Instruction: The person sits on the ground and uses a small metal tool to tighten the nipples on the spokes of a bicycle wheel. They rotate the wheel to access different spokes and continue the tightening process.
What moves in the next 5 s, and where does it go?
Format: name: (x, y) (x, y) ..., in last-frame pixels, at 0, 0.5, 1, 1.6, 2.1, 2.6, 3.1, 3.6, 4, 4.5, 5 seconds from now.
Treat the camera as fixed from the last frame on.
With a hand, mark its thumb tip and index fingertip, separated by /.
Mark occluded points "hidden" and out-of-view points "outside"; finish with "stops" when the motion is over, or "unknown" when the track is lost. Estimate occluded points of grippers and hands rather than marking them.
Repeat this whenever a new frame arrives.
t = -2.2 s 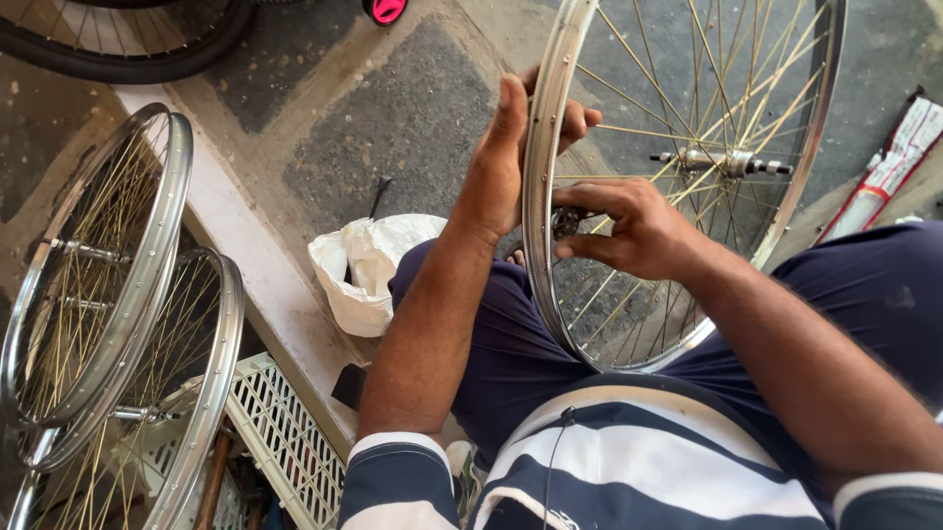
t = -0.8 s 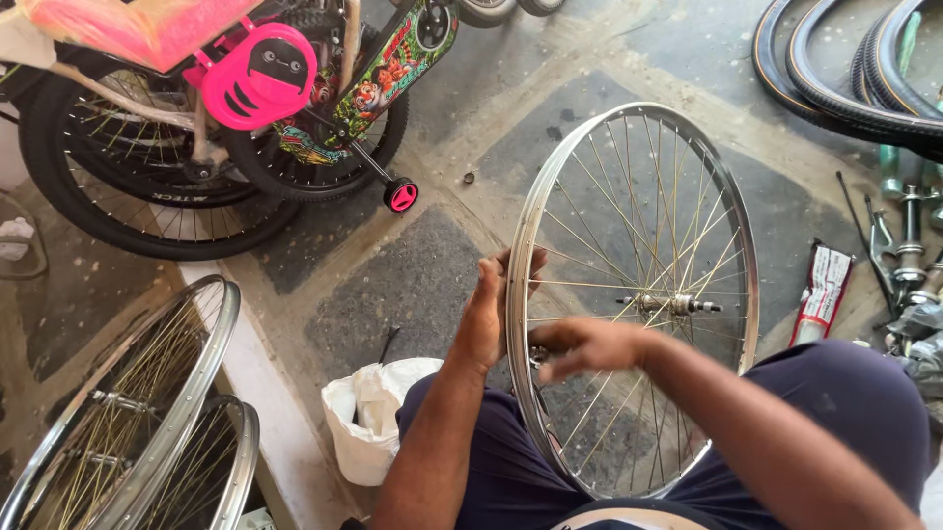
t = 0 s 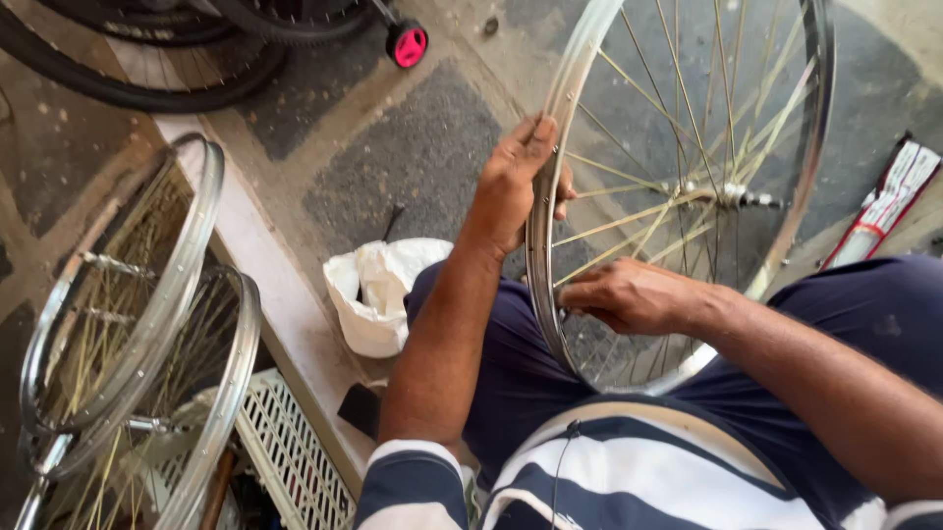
small round metal spoke wrench: (564, 302) (553, 311) (561, 312) (558, 310) (585, 290) (558, 264) (552, 261) (560, 256) (551, 273) (559, 259) (585, 278)
left hand: (545, 123)/(570, 106) (538, 126)/(559, 146) (537, 132)/(554, 158) (540, 131)/(554, 164) (541, 130)/(556, 164) (547, 131)/(560, 161) (541, 133)/(563, 157) (515, 117)/(564, 126) (512, 123)/(565, 125) (520, 107)/(568, 95) (509, 103)/(555, 72)
right hand: (584, 311)/(571, 305) (571, 311)/(554, 309) (581, 318)/(566, 314) (580, 316)/(567, 316) (588, 290)/(580, 272) (561, 269)/(548, 245) (551, 268)/(551, 260) (557, 286)/(550, 257) (551, 276)/(547, 254) (545, 280)/(553, 256) (587, 290)/(571, 275)

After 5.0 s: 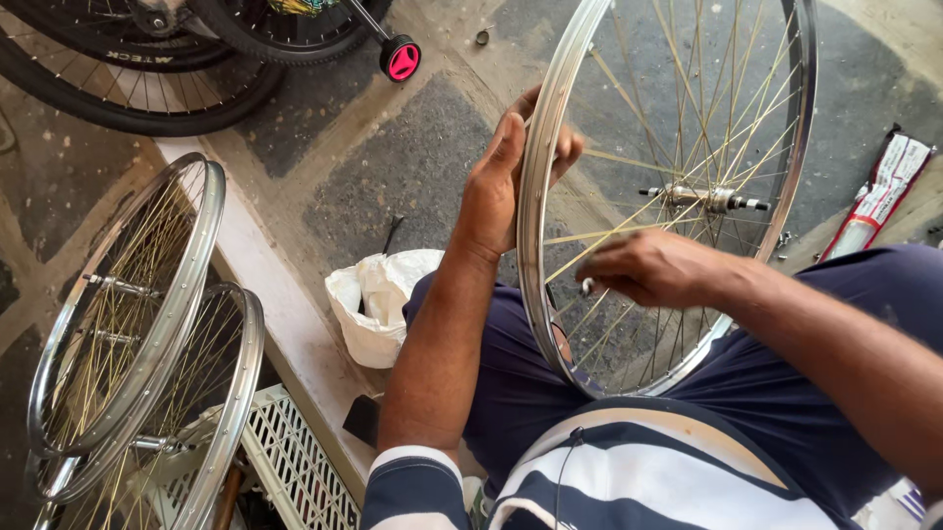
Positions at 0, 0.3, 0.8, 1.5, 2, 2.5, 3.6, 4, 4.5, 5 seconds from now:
silver spoked bicycle wheel: (676, 194) (681, 186) (682, 184) (674, 190) (685, 187) (693, 177) (684, 183) stops
small round metal spoke wrench: (589, 284) (588, 289) (564, 275) (561, 290) (560, 291) (569, 277) (567, 263) (562, 275) (563, 276) (561, 286)
left hand: (510, 116)/(554, 84) (515, 120)/(570, 133) (515, 133)/(570, 146) (506, 142)/(572, 159) (508, 134)/(569, 158) (512, 127)/(570, 128) (506, 129)/(564, 128) (507, 130)/(565, 130) (515, 138)/(564, 125) (511, 140)/(571, 132)
right hand: (592, 296)/(575, 282) (600, 309)/(592, 289) (558, 297)/(548, 266) (565, 309)/(541, 286) (560, 309)/(564, 291) (562, 307)/(558, 283) (571, 290)/(566, 267) (558, 296)/(554, 266) (566, 303)/(553, 273) (559, 306)/(557, 284)

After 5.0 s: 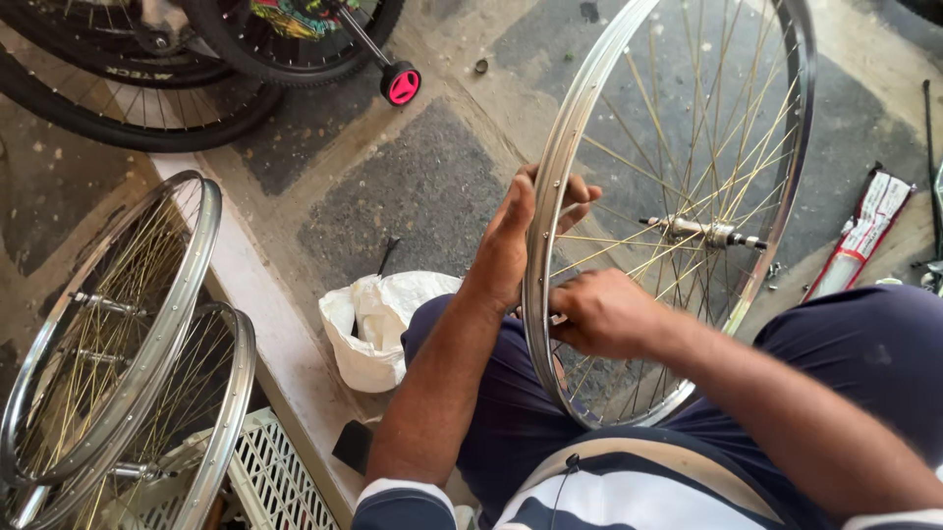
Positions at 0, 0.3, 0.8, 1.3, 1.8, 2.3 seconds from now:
small round metal spoke wrench: (557, 315) (558, 319) (562, 320) (549, 311) (557, 316) (591, 295)
left hand: (513, 178)/(569, 170) (503, 176)/(565, 176) (507, 178)/(572, 182) (494, 163)/(544, 132) (484, 161)/(552, 119) (503, 153)/(558, 167)
right hand: (554, 335)/(553, 313) (559, 341)/(567, 316) (558, 332)/(563, 313) (546, 327)/(541, 296) (555, 332)/(554, 299) (587, 306)/(581, 280)

